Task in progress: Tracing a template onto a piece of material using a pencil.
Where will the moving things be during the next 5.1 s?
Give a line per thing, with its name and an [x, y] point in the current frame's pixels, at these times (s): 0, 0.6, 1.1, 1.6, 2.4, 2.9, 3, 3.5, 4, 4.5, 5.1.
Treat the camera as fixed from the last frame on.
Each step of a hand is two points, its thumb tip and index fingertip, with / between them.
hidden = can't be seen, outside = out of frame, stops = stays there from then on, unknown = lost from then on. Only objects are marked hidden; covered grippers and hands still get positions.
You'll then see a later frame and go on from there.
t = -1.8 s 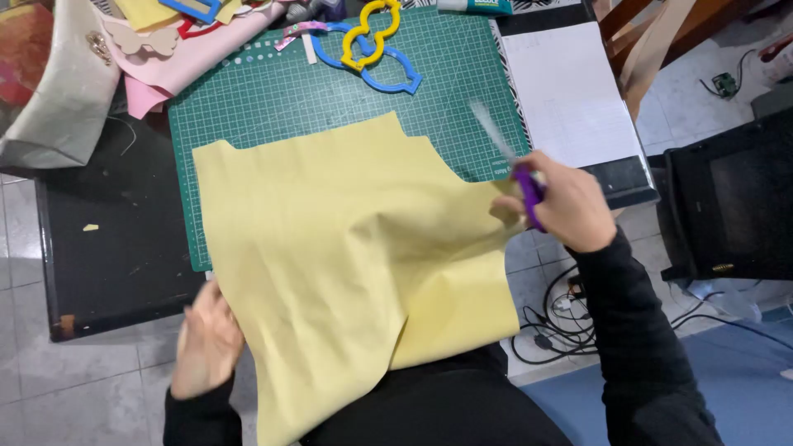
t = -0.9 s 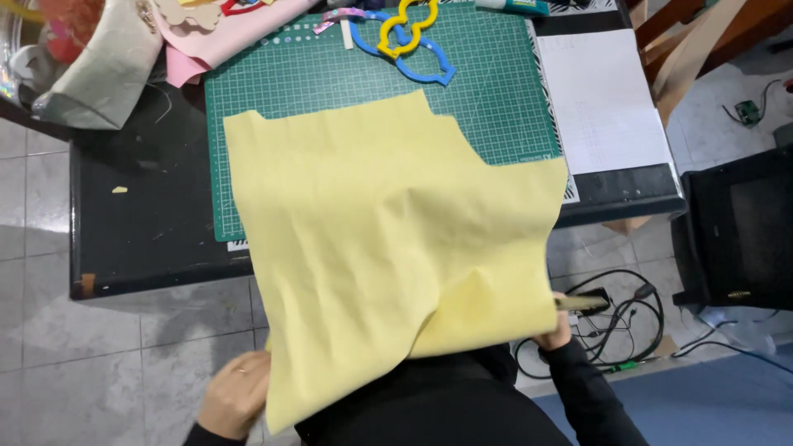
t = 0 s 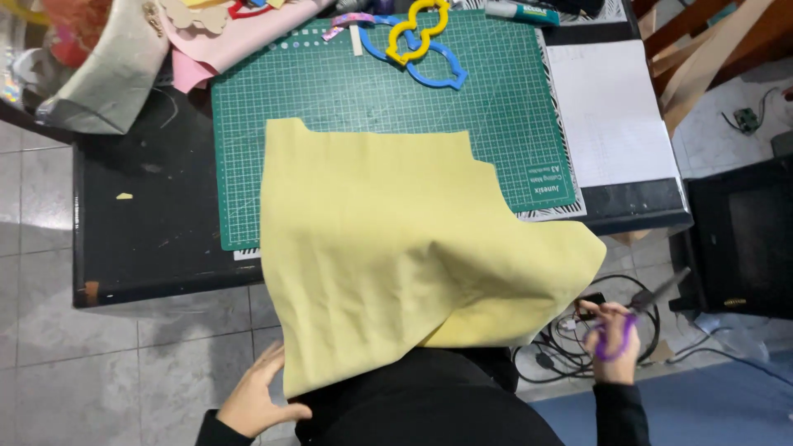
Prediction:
yellow fabric sheet: [403, 248] [391, 241] [379, 237] [385, 217] [387, 207] stops
purple-handled scissors: [634, 316] [588, 260] [567, 244] [600, 76] [526, 27] stops
black pencil: hidden hidden hidden hidden hidden [742, 71] [716, 93] [698, 111] [692, 113] [687, 115] [721, 112]
left hand: [312, 417]/[300, 347] [248, 339]/[265, 342] [348, 264]/[330, 215] [405, 226]/[401, 174] [398, 221]/[393, 171] stops
right hand: [621, 313]/[607, 308] [549, 266]/[553, 268] [527, 258]/[549, 256] [591, 113]/[613, 80] outside [643, 95]/[656, 81] [630, 103]/[647, 102] [614, 111]/[635, 110] [611, 115]/[631, 115] [610, 111]/[630, 113] [637, 106]/[659, 105]

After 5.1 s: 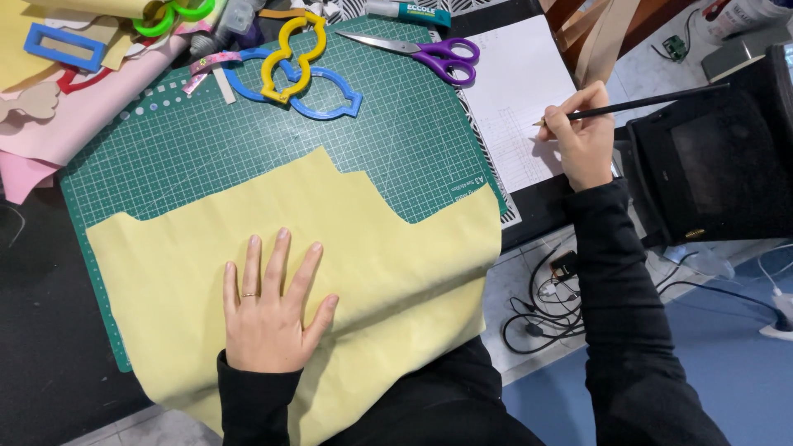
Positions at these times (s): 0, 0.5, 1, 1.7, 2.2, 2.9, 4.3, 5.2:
black pencil: [629, 105] [625, 105] [625, 105] [624, 105] [624, 107] [504, 103] hidden [293, 224]
blue bow-shaped template: [292, 84] [292, 84] [292, 84] [292, 84] [292, 84] [292, 84] [315, 114] [255, 233]
left hand: [336, 296]/[316, 245] [337, 294]/[315, 243] [336, 294]/[316, 243] [336, 295]/[315, 244] [336, 295]/[315, 244] [338, 300]/[324, 248] [308, 315]/[298, 261] [228, 270]/[200, 234]
right hand: [551, 109]/[571, 105] [545, 110]/[565, 107] [543, 110]/[562, 108] [542, 111]/[560, 109] [543, 112]/[562, 110] [515, 121]/[521, 107] [358, 106]/[358, 91] [343, 207]/[335, 182]

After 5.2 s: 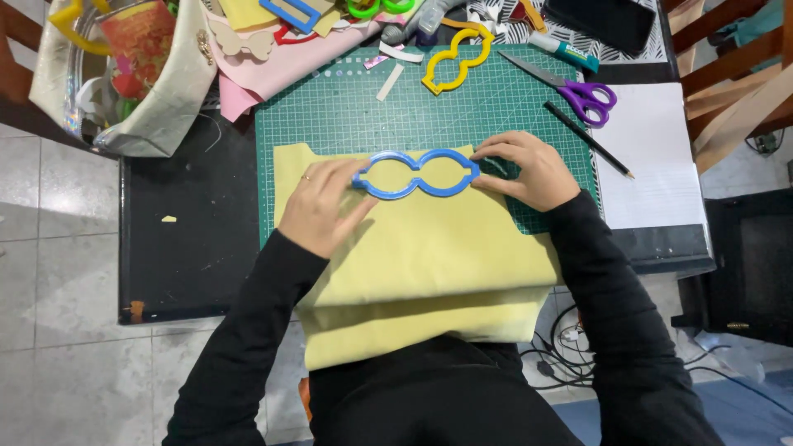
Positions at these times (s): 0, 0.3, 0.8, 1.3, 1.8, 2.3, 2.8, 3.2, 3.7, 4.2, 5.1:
black pencil: [589, 139] [589, 139] [589, 139] [589, 139] [589, 139] [589, 139] [589, 139] [587, 142] [478, 137] [366, 179] [321, 195]
left hand: [375, 200]/[368, 162] [384, 196]/[359, 146] [378, 189]/[361, 154] [379, 187]/[362, 156] [383, 191]/[368, 157] [394, 189]/[389, 143] [400, 191]/[397, 144] [398, 193]/[395, 145] [396, 190]/[396, 143] stops
right hand: [475, 180]/[477, 155] [481, 169]/[481, 147] [481, 169]/[481, 146] [480, 172]/[480, 149] [480, 171]/[482, 150] [482, 171]/[485, 151] [500, 155]/[505, 137] [604, 157]/[618, 157] [468, 158]/[479, 157] [389, 161]/[401, 157] [379, 170]/[393, 166]

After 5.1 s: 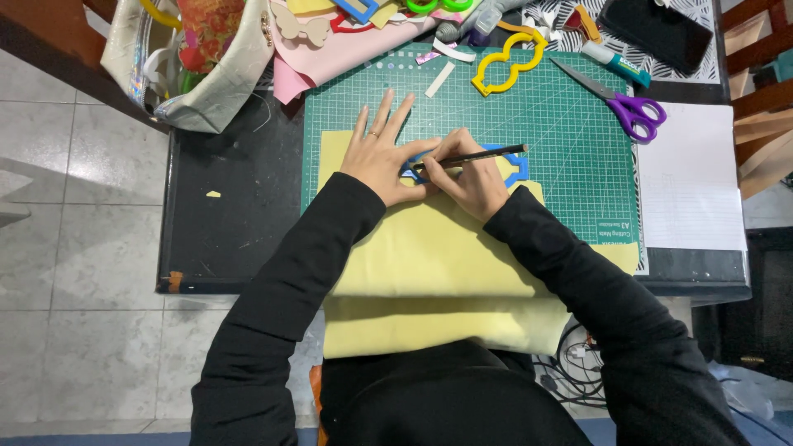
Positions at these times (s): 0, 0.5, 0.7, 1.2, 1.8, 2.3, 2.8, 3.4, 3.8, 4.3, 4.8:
black pencil: [471, 156] [487, 148] [496, 132] [524, 108] [533, 112] [496, 132] [524, 150] [554, 168] [579, 141] [614, 148] [633, 164]
right hand: [424, 164]/[437, 161] [438, 159]/[453, 155] [453, 157]/[465, 150] [471, 142]/[483, 133] [472, 127]/[487, 123] [437, 145]/[453, 140] [461, 148]/[475, 146] [479, 160]/[492, 165] [495, 147]/[510, 147] [518, 144]/[535, 145] [537, 155]/[551, 159]

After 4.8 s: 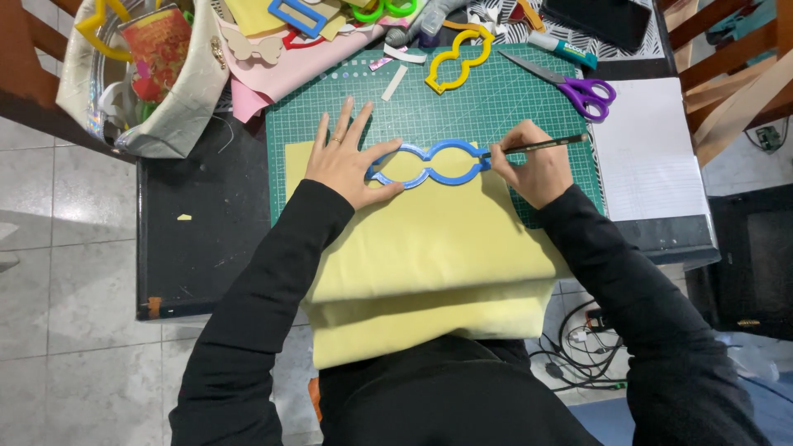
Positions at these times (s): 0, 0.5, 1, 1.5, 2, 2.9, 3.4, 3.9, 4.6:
black pencil: [535, 146] [522, 149] [492, 156] [509, 138] [521, 103] [502, 162] [549, 180] [531, 190] [529, 186]
blue bow-shaped template: [428, 164] [427, 163] [426, 164] [426, 163] [427, 163] [426, 162] [460, 172] [447, 188] [448, 185]
left hand: [404, 187]/[398, 143] [404, 187]/[397, 142] [404, 187]/[397, 142] [405, 187]/[397, 142] [403, 187]/[397, 142] [428, 260]/[426, 225] [423, 268]/[422, 233] [415, 242]/[411, 215] [416, 212]/[390, 170]
right hand: [492, 145]/[506, 148] [475, 149]/[490, 153] [448, 160]/[463, 157] [467, 157]/[482, 152] [487, 136]/[497, 130] [478, 170]/[483, 141] [519, 182]/[524, 155] [502, 195]/[506, 169] [502, 187]/[504, 165]

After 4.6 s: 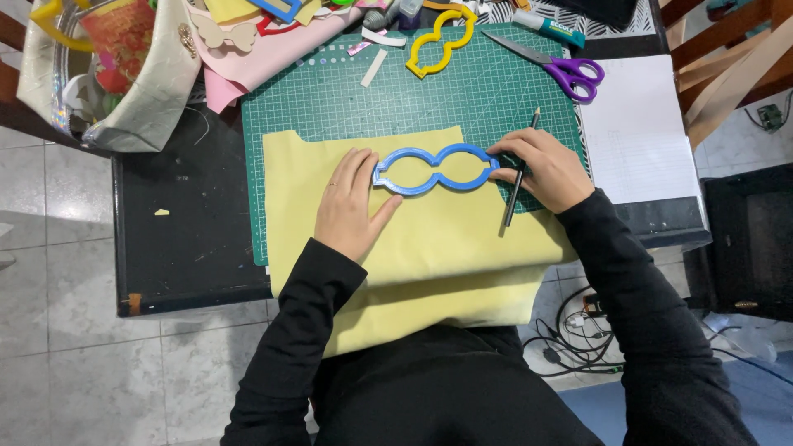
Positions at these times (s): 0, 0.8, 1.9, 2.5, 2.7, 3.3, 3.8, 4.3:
black pencil: [520, 170] [521, 170] [522, 170] [520, 168] [519, 168] [482, 131] [444, 164] [438, 168]
left hand: [403, 198]/[376, 156] [404, 200]/[385, 164] [409, 200]/[392, 159] [411, 204]/[403, 155] [413, 201]/[404, 154] [415, 201]/[410, 154] stops
right hand: [493, 172]/[495, 149] [490, 175]/[493, 152] [491, 177]/[495, 157] [490, 175]/[494, 156] [491, 175]/[494, 156] [430, 159]/[445, 145] [399, 173]/[413, 169] [393, 176]/[406, 172]

